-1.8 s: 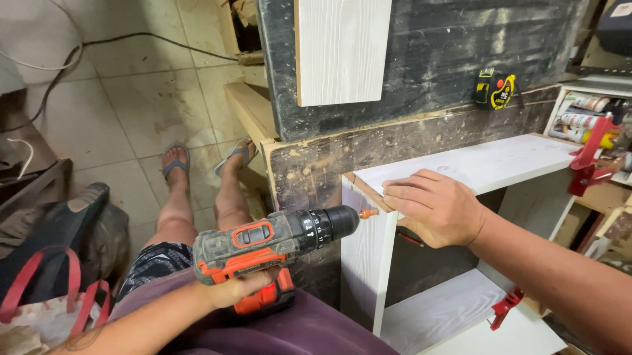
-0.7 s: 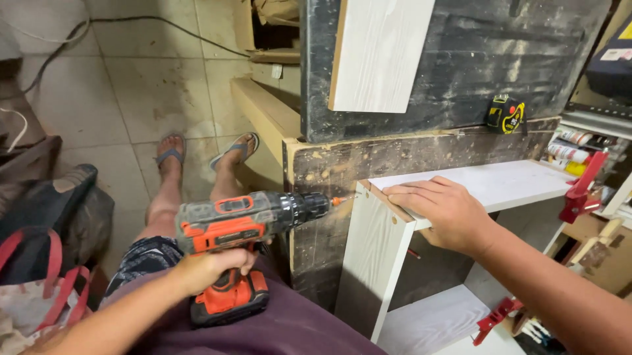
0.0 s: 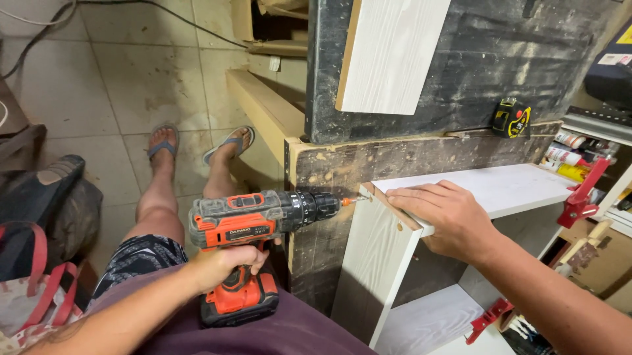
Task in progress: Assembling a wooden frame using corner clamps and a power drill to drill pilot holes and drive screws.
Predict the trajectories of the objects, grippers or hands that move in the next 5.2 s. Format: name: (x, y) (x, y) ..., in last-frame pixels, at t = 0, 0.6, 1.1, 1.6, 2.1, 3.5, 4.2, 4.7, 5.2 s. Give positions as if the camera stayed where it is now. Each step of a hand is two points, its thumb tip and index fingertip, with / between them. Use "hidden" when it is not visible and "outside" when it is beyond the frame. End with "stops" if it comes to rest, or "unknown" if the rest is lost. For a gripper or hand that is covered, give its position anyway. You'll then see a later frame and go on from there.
orange and black cordless drill: (255, 225) (256, 225) (257, 225) (255, 224) (256, 223) (260, 228) (268, 229) stops
left hand: (257, 255)/(278, 245) (259, 257)/(279, 249) (259, 258)/(275, 255) (258, 254)/(279, 246) (259, 254)/(279, 246) (260, 258)/(280, 252) (273, 257)/(263, 266) (275, 251)/(265, 263) (271, 259)/(259, 272)
right hand: (418, 211)/(393, 204) (408, 233)/(390, 202) (407, 252)/(403, 212) (408, 258)/(396, 211) (425, 220)/(398, 210) (402, 237)/(409, 215) (400, 242)/(406, 212) (401, 242)/(406, 212) (402, 238)/(412, 219)

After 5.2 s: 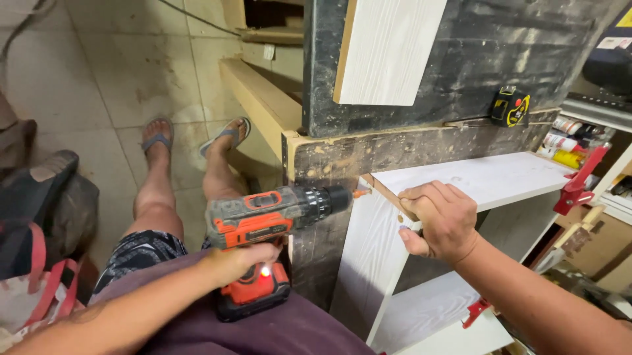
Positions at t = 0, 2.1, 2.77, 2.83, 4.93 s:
orange and black cordless drill: (269, 223) outside outside outside (487, 266)
left hand: (272, 253)/(261, 266) outside outside outside unknown
right hand: (402, 231)/(412, 211) outside unknown

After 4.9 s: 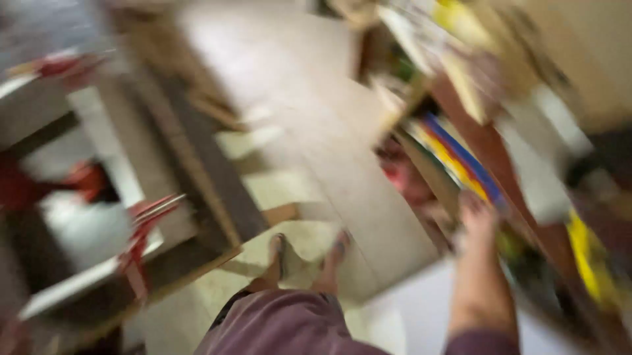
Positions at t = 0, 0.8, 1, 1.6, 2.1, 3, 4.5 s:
blue bin of screws: (491, 194) (495, 197) (487, 201) (410, 210) (311, 142) outside (43, 18)
right hand: (490, 192)/(479, 185) (497, 195)/(492, 190) (475, 205)/(470, 198) (414, 235)/(412, 232) (344, 150)/(344, 148) outside outside

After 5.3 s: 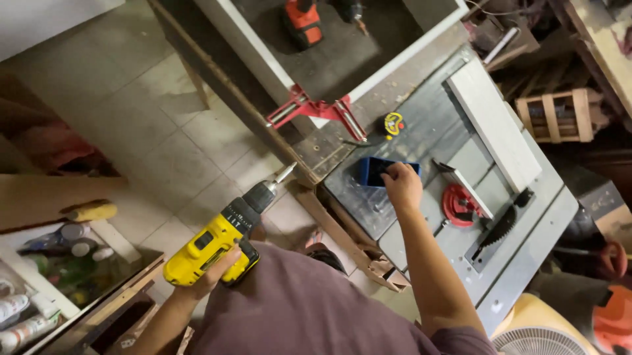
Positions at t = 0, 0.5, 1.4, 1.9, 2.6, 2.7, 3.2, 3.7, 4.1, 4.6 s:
yellow cordless drill: (217, 245) (250, 230) (295, 246) (141, 294) (181, 267) (196, 259) (226, 234) (241, 206) (233, 202) (216, 196)
black screw: hidden hidden (346, 181) (292, 195) (306, 175) (312, 172) (313, 158) (313, 139) (312, 138) (296, 133)
left hand: (239, 250)/(233, 252) (259, 240)/(254, 249) (261, 257)/(253, 263) (199, 287)/(189, 293) (221, 262)/(212, 266) (229, 258)/(219, 262) (248, 243)/(237, 246) (270, 222)/(252, 231) (272, 214)/(261, 215) (260, 209)/(250, 211)
right hand: (384, 176)/(388, 173) (392, 176)/(395, 171) (349, 182)/(343, 179) (291, 196)/(288, 191) (303, 179)/(303, 177) (308, 175)/(307, 172) (311, 159)/(309, 157) (314, 143)/(311, 141) (311, 140)/(311, 138) (355, 135)/(351, 127)

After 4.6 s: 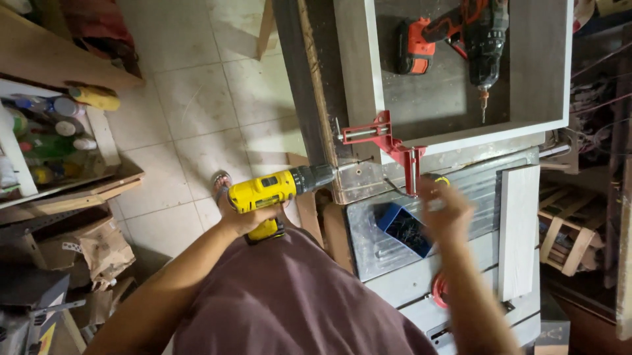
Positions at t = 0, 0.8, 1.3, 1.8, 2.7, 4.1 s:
yellow cordless drill: (272, 192) (269, 186) (263, 189) (258, 194) (268, 191) (284, 183)
black screw: (365, 160) (364, 164) (357, 170) (352, 175) (357, 174) hidden
left hand: (290, 212)/(281, 210) (289, 208)/(274, 217) (279, 205)/(277, 208) (274, 208)/(278, 212) (285, 203)/(286, 207) (306, 205)/(302, 206)
right hand: (411, 186)/(413, 179) (414, 154)/(411, 150) (411, 156)/(411, 155) (414, 152)/(411, 154) (404, 159)/(409, 156) (411, 156)/(414, 157)

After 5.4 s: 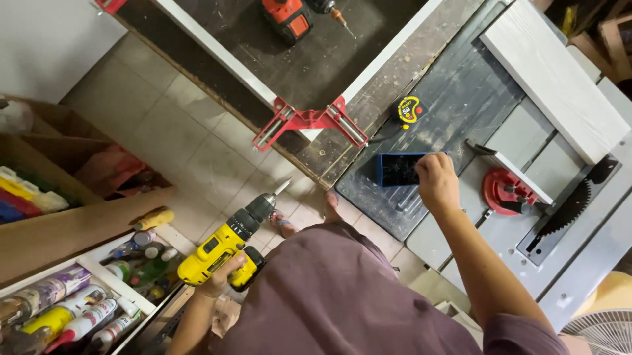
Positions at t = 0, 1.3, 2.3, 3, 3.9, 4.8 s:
yellow cordless drill: (223, 247) (227, 275) (244, 225) (240, 220) (243, 215) (247, 215)
black screw: hidden (320, 213) (299, 154) (302, 151) (300, 147) hidden
left hand: (244, 255)/(236, 267) (245, 287)/(239, 280) (264, 231)/(264, 246) (262, 227)/(262, 245) (265, 228)/(268, 227) (265, 222)/(266, 223)
right hand: (421, 167)/(421, 166) (314, 218)/(315, 216) (297, 150)/(294, 156) (299, 146)/(297, 153) (351, 106)/(340, 85) (354, 96)/(356, 99)

